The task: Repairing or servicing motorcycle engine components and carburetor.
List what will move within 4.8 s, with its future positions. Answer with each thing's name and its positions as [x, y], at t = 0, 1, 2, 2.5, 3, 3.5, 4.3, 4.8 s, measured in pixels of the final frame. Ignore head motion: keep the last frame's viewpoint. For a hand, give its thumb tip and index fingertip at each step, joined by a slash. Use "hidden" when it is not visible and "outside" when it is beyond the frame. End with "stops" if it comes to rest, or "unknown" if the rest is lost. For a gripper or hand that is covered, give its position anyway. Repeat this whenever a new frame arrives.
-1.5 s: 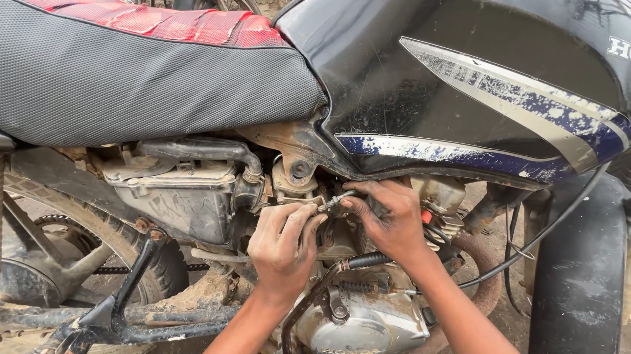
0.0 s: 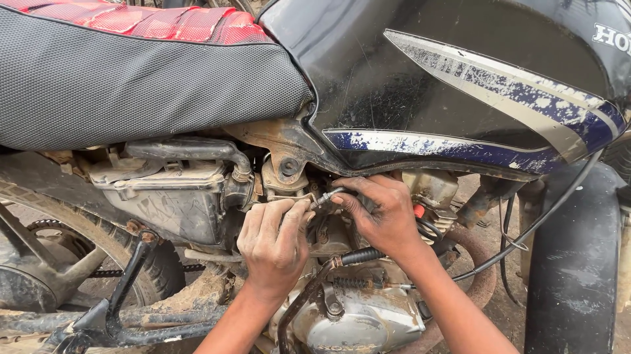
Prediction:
left hand: [307, 210]/[303, 198] [313, 211]/[308, 204] [324, 207]/[320, 185] [327, 199]/[320, 189] [290, 213]/[304, 190] [310, 231]/[279, 212] [303, 224]/[288, 208] [300, 228]/[286, 208]
right hand: [334, 198]/[336, 181] [335, 197]/[339, 181] [348, 196]/[338, 181] stops

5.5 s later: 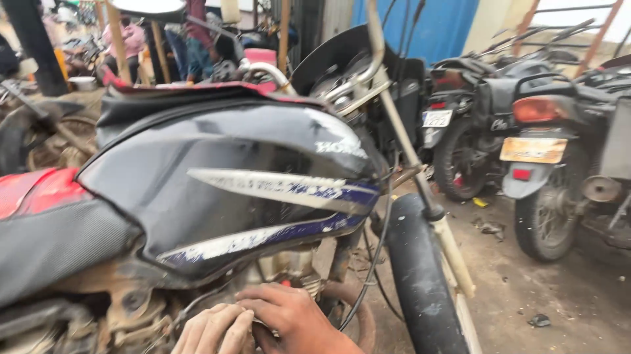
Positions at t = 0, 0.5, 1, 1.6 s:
left hand: [251, 314]/[243, 306] [425, 90]/[430, 42] [423, 41]/outside [429, 46]/[426, 11]
right hand: [260, 323]/[242, 299] [432, 17]/[430, 11] outside outside

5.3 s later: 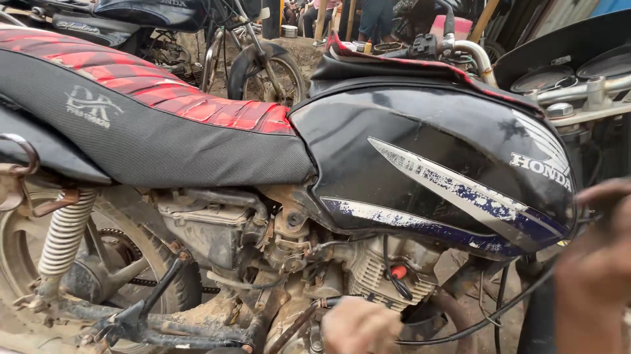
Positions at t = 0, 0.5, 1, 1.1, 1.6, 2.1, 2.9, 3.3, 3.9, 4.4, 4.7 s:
black throttle cable with metal adjuster end: [330, 244] [309, 246] [295, 242] [295, 245] [297, 244] [292, 242] [299, 243] stops
left hand: [401, 313]/[396, 311] [291, 264]/[279, 247] [281, 252]/[278, 239] [281, 252]/[280, 240] [284, 249]/[280, 239] [280, 249]/[280, 239] [279, 252]/[276, 241] [276, 251]/[273, 242] [278, 250]/[275, 244] [280, 249]/[278, 238] [280, 248]/[276, 238]

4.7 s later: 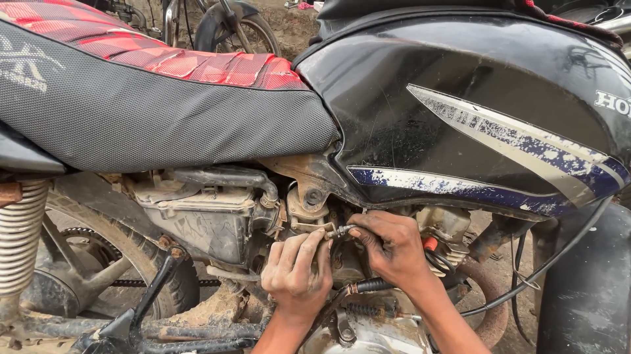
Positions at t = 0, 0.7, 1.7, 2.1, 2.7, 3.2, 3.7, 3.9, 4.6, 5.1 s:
left hand: [323, 237]/[320, 225] [313, 256]/[306, 232] [318, 256]/[315, 235] [326, 240]/[323, 224] [326, 245]/[324, 232] [326, 249]/[313, 234] [325, 250]/[315, 234] [327, 250]/[318, 231] [326, 243]/[319, 225] [328, 247]/[320, 230]
right hand: [353, 228]/[351, 217] [355, 228]/[353, 215] [347, 231]/[346, 216] [347, 235]/[346, 218] [347, 235]/[347, 220] [345, 230]/[345, 219] [347, 236]/[344, 220] [344, 238]/[343, 223] [345, 240]/[340, 223] [346, 234]/[341, 225]

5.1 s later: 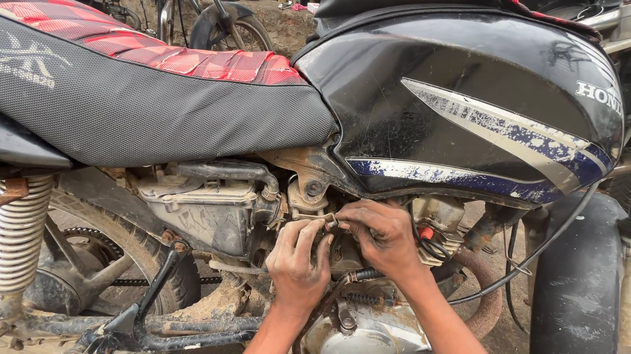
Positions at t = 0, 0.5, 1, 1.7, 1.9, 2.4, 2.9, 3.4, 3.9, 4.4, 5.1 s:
left hand: [327, 234]/[320, 218] [326, 229]/[311, 207] [313, 206]/[315, 172] [317, 230]/[309, 198] [323, 239]/[326, 220] [323, 237]/[327, 219] [323, 237]/[327, 219] [307, 237]/[303, 227] [320, 244]/[305, 223] [323, 241]/[309, 223] [307, 243]/[316, 219]

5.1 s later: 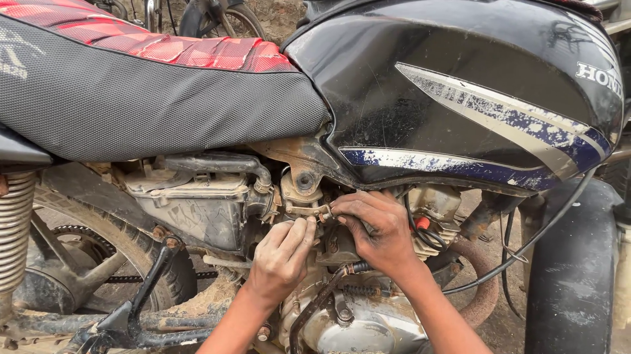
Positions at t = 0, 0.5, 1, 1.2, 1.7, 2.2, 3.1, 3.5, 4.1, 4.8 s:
left hand: [301, 241]/[310, 216] [335, 279]/[329, 265] [331, 279]/[326, 271] [285, 247]/[277, 242] [293, 234]/[270, 224] [296, 233]/[289, 243] [253, 209]/[208, 177] [259, 200]/[224, 177] outside/[267, 343] outside
right hand: [343, 218]/[337, 210] [339, 219]/[337, 212] [342, 219]/[338, 208] [343, 220]/[343, 209] [344, 222]/[344, 215] [344, 222]/[344, 217] [350, 215]/[352, 210] [340, 236]/[343, 234] outside outside

